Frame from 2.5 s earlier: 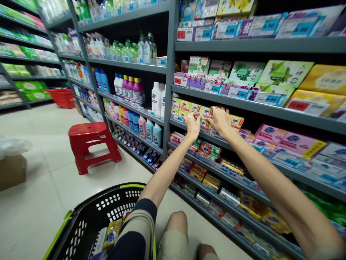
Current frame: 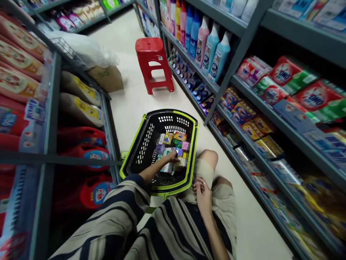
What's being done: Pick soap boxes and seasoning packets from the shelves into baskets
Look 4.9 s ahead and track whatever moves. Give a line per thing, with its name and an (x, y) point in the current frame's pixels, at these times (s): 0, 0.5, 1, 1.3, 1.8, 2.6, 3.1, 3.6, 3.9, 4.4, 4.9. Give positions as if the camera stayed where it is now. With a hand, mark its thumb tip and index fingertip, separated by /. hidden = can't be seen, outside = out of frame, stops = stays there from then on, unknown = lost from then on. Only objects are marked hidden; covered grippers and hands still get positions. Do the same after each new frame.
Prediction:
green and white aloe soap box: hidden hidden (194, 151) outside hidden hidden hidden hidden hidden hidden hidden
left hand: (181, 158)/(179, 154) (179, 151)/(177, 146) (203, 145)/(195, 133) outside unknown
right hand: (197, 182)/(196, 179) (203, 193)/(198, 190) (233, 207)/(220, 195) outside unknown

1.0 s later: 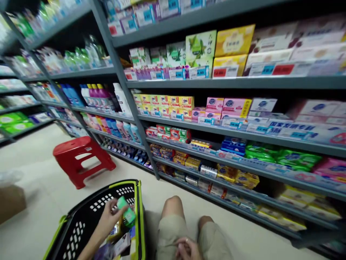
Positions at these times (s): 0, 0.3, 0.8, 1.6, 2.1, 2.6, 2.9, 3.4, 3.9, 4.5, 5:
green and white aloe soap box: (126, 210) (224, 219) (322, 179) (294, 164) (317, 186) (280, 152) (281, 150) (269, 146) (289, 154) (216, 99) hidden
left hand: (131, 197)/(125, 192) (222, 232)/(237, 200) (319, 177)/(301, 164) (308, 172)/(294, 162) (319, 191)/(297, 175) (271, 154)/(260, 144) (268, 152)/(261, 144) (256, 149)/(250, 140) (279, 155)/(274, 145) (205, 98)/(200, 95) unknown
right hand: (180, 237)/(175, 239) (233, 218)/(220, 200) outside/(328, 166) (336, 190)/(324, 184) (343, 200)/(336, 191) (311, 164)/(305, 152) (303, 159)/(303, 147) (291, 157)/(287, 145) (317, 167)/(310, 153) (235, 106)/(235, 95) unknown

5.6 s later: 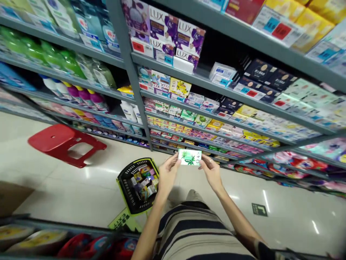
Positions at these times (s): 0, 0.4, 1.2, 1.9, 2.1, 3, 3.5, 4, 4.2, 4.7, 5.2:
green and white aloe soap box: (190, 157) (188, 131) (189, 116) stops
left hand: (181, 160)/(179, 153) (181, 131)/(180, 128) (183, 116)/(183, 113) (186, 120)/(185, 113) (187, 120)/(185, 113) (185, 119)/(184, 115) (185, 119)/(184, 115) (183, 122)/(182, 116) (180, 124)/(180, 123) (186, 121)/(185, 121) (186, 120)/(184, 121)
right hand: (201, 161)/(201, 154) (196, 133)/(197, 131) (191, 125)/(195, 118) (187, 127)/(194, 119) (186, 127)/(193, 120) (187, 128)/(193, 121) (186, 128)/(191, 120) (187, 129)/(189, 122) (191, 130)/(191, 126) (193, 124)/(194, 123) (193, 123)/(194, 123)

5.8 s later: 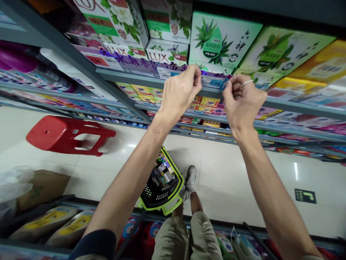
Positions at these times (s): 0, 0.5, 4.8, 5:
cream soap bar pack with yellow stripes: hidden hidden (191, 184) (243, 187)
left hand: (205, 78)/(199, 80) (204, 77)/(197, 78) (187, 185)/(185, 183) (242, 184)/(232, 186)
right hand: (230, 83)/(226, 83) (230, 83)/(223, 83) (209, 203)/(214, 177) (248, 204)/(249, 183)

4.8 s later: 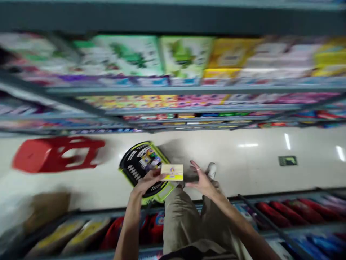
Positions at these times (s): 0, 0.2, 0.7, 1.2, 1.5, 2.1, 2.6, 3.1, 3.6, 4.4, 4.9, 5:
cream soap bar pack with yellow stripes: (172, 172) (218, 165) (273, 147) (258, 126) (259, 126) (255, 120) (254, 117) stops
left hand: (168, 173)/(168, 172) (212, 163)/(208, 166) (271, 147)/(261, 145) (255, 127)/(251, 124) (255, 126)/(252, 122) (249, 120)/(246, 120) (249, 118)/(245, 118) (248, 118)/(245, 118) (246, 118)/(245, 114) (245, 121)/(242, 122) (235, 120)/(233, 122) (235, 120)/(233, 123)
right hand: (188, 184)/(193, 162) (220, 178)/(223, 161) (277, 151)/(273, 145) (261, 128)/(261, 125) (262, 127)/(260, 124) (258, 122)/(258, 117) (254, 119)/(256, 114) (253, 120)/(255, 115) (249, 119)/(255, 115) (250, 127)/(254, 122) (250, 119)/(252, 116) (251, 119)/(253, 116)

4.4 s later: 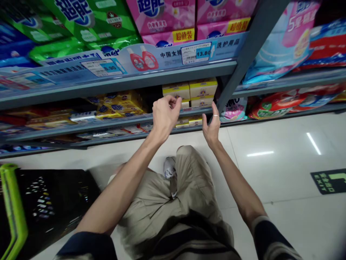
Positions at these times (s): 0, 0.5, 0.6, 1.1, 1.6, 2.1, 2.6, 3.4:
left hand: (180, 100)/(178, 106) (172, 107)/(169, 112) (172, 106)/(168, 114) (173, 106)/(168, 112) (168, 100)/(169, 100) (173, 110)/(173, 111) (184, 110)/(185, 109) (184, 109)/(184, 109)
right hand: (206, 115)/(212, 101) (205, 99)/(212, 93) (207, 98)/(213, 93) (206, 98)/(211, 94) (207, 96)/(211, 90) (202, 110)/(202, 106) (197, 106)/(199, 106) (199, 106)/(197, 106)

